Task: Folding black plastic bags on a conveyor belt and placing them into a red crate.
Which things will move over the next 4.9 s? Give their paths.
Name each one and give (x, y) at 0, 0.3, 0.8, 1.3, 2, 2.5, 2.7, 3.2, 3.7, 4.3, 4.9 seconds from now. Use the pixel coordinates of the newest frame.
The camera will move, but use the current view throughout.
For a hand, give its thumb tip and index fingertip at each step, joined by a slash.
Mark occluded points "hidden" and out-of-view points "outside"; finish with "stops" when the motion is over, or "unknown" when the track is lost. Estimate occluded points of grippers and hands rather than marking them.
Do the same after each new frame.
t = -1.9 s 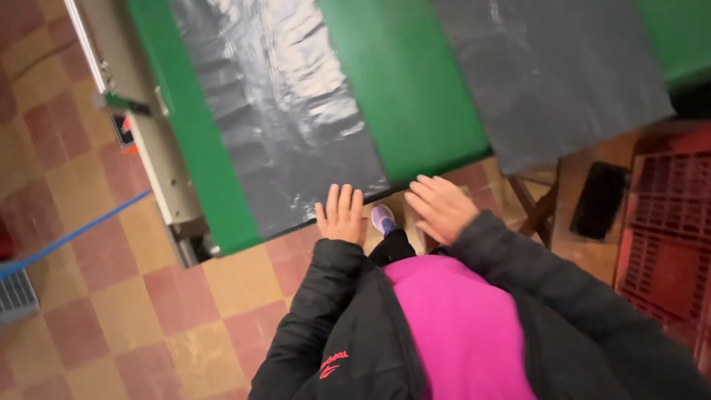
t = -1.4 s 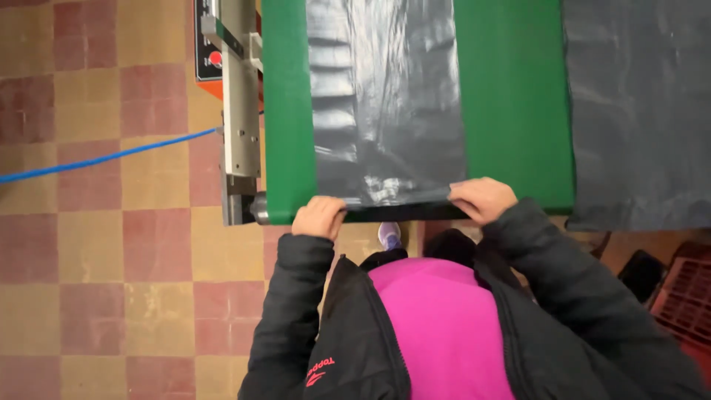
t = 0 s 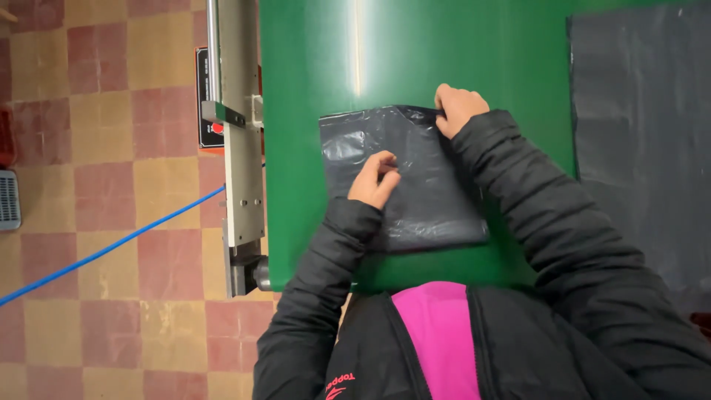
black plastic bag: (409, 178) (409, 186) (422, 196) (475, 209) (480, 188) (523, 186) stops
black plastic bag: (647, 139) (647, 139) (647, 139) (647, 139) (647, 139) (681, 149) (666, 163) (621, 148) (636, 155) (642, 150) (666, 163)
left hand: (400, 176)/(392, 157) (316, 163)/(351, 154) (374, 244)/(375, 226) (452, 257)/(448, 246) (543, 244)/(571, 210) (707, 289)/outside outside (592, 88)/(586, 81) (663, 95)/(645, 77) (601, 116)/(596, 114) outside/(682, 175)
right hand: (439, 114)/(442, 105) (469, 208)/(465, 205) (476, 233)/(472, 227) (448, 277)/(429, 259) (576, 277)/(579, 261) outside outside outside outside outside (678, 224)/(678, 203)

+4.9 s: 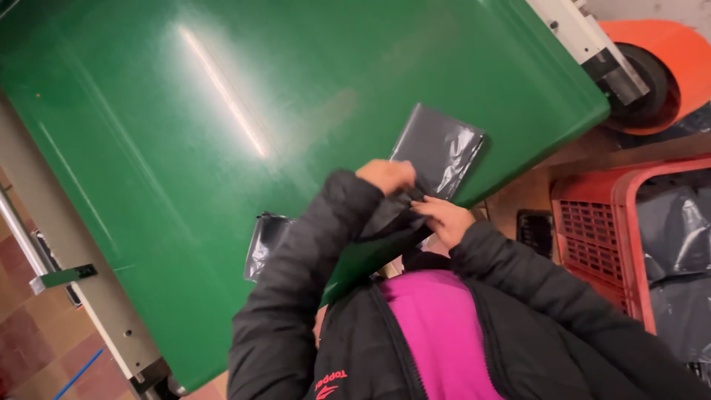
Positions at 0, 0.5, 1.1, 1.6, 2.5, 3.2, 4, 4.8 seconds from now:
black plastic bag: (268, 248) (268, 248) (277, 281) (298, 253) outside hidden hidden hidden
black plastic bag: (431, 164) (425, 159) (283, 265) (280, 261) outside hidden hidden hidden
black plastic bag: hidden hidden hidden hidden hidden (161, 178) (192, 300) (215, 292)
left hand: (410, 171)/(410, 184) (397, 146)/(381, 145) (256, 254)/(248, 250) (279, 240)/(259, 236) (501, 329)/(513, 322) (418, 324)/(414, 310) (254, 381)/(232, 363) (159, 263)/(156, 260)
right hand: (430, 223)/(417, 207) (448, 170)/(441, 167) (327, 261)/(327, 238) (302, 263)/(323, 228) outside (662, 352)/(655, 351) (338, 339)/(314, 319) (257, 211)/(257, 203)

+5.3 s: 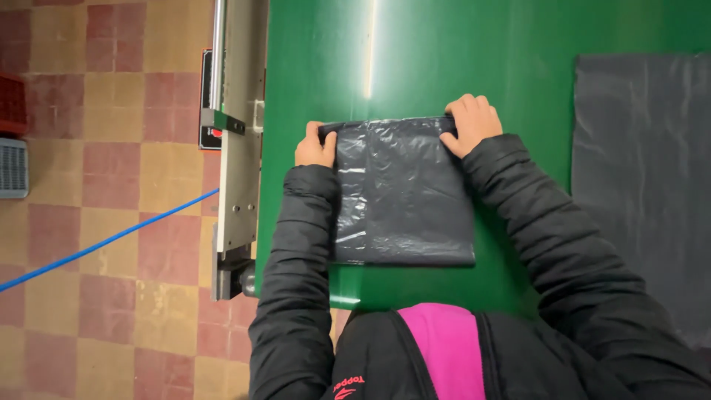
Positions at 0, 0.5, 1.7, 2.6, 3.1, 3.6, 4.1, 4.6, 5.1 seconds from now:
black plastic bag: (402, 191) (409, 200) (480, 232) (471, 213) stops
black plastic bag: (647, 183) (647, 183) (647, 183) (619, 136) (577, 140) (553, 131) (561, 132) (603, 145) (587, 149)
left hand: (333, 132)/(321, 125) (320, 156)/(358, 155) (433, 186)/(435, 208) (617, 270)/(658, 261) (595, 150)/(589, 156) (517, 71)/(505, 72) (537, 99)/(560, 108) (615, 181)/(617, 143) (607, 215)/(607, 205)
right hand: (444, 134)/(449, 115) (453, 170)/(447, 161) (469, 246)/(464, 236) (645, 288)/(648, 263) outside (687, 31)/outside outside outside (589, 230)/(588, 209)

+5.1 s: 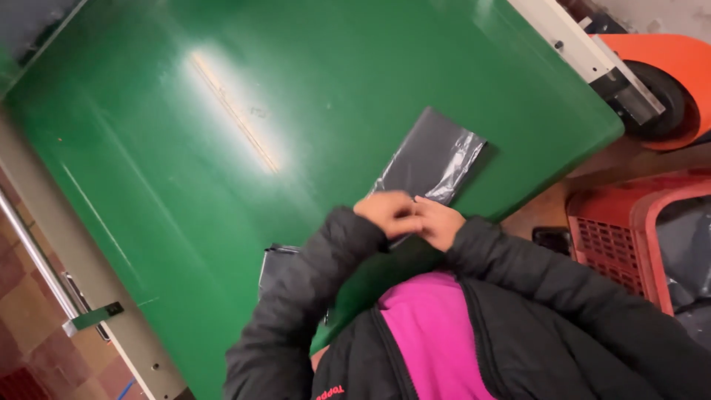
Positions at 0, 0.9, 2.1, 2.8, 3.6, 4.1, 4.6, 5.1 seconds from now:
black plastic bag: (279, 269) (279, 269) (398, 297) outside outside hidden hidden hidden
black plastic bag: (428, 169) (428, 194) (396, 288) outside outside hidden hidden hidden
black plastic bag: hidden hidden hidden hidden (280, 219) (150, 253) (148, 252) (196, 217)
left hand: (413, 220)/(412, 212) (384, 215)/(383, 200) (371, 268)/(384, 264) (488, 368)/(506, 367) (413, 347)/(419, 344) (268, 334)/(262, 321) (172, 366)/(170, 357) (137, 217)/(138, 215)
right hand: (417, 236)/(406, 220) (445, 208)/(454, 180) (395, 287)/(408, 254) outside outside outside (268, 334)/(257, 332) (246, 172)/(246, 164)

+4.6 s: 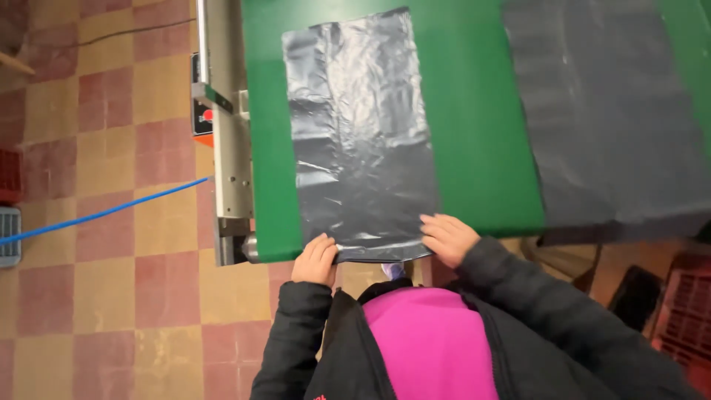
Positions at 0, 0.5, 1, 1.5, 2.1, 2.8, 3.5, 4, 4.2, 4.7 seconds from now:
black plastic bag: (361, 136) (390, 127) (394, 130) (397, 131) (397, 137) (432, 147) (402, 162) (411, 176) stops
black plastic bag: (611, 111) (611, 111) (611, 111) (611, 111) (611, 111) (611, 111) (611, 111) (601, 102) (638, 101) (623, 56)
left hand: (331, 254)/(334, 245) (331, 108)/(329, 108) (325, 86)/(313, 87) (359, 83)/(346, 81) (320, 115)/(329, 111) (396, 117)/(402, 128) (510, 166)/(513, 119) (616, 177)/(641, 166) (664, 133)/(678, 123) outside
right hand: (432, 244)/(426, 238) (452, 82)/(449, 76) (423, 39)/(425, 39) (415, 65)/(419, 56) (446, 125)/(440, 117) (437, 163)/(430, 161) (541, 230)/(531, 214) (676, 200)/(662, 190) outside outside

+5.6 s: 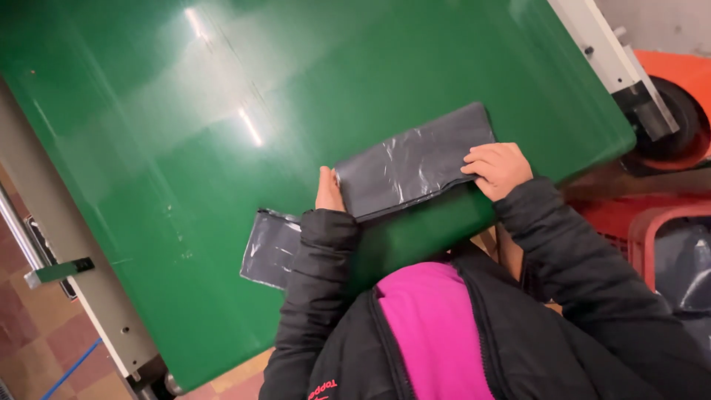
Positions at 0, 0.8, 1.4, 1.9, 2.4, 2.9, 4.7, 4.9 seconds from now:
black plastic bag: (272, 250) (272, 250) (272, 250) (267, 273) (296, 241) (357, 302) hidden hidden
black plastic bag: (413, 163) (438, 177) (439, 175) (298, 252) (295, 242) (369, 312) hidden hidden
left hand: (323, 169)/(348, 161) (408, 175)/(414, 193) (411, 158)/(397, 156) (259, 253)/(248, 248) (280, 226)/(254, 217) (349, 293)/(360, 283) (248, 326)/(218, 311) (262, 318)/(242, 301)
right hand: (478, 175)/(467, 170) (441, 228)/(427, 214) (453, 187)/(447, 180) (324, 254)/(325, 222) (312, 246)/(322, 220) (377, 306)/(381, 274) (562, 378)/(559, 363) (352, 330)/(346, 316)

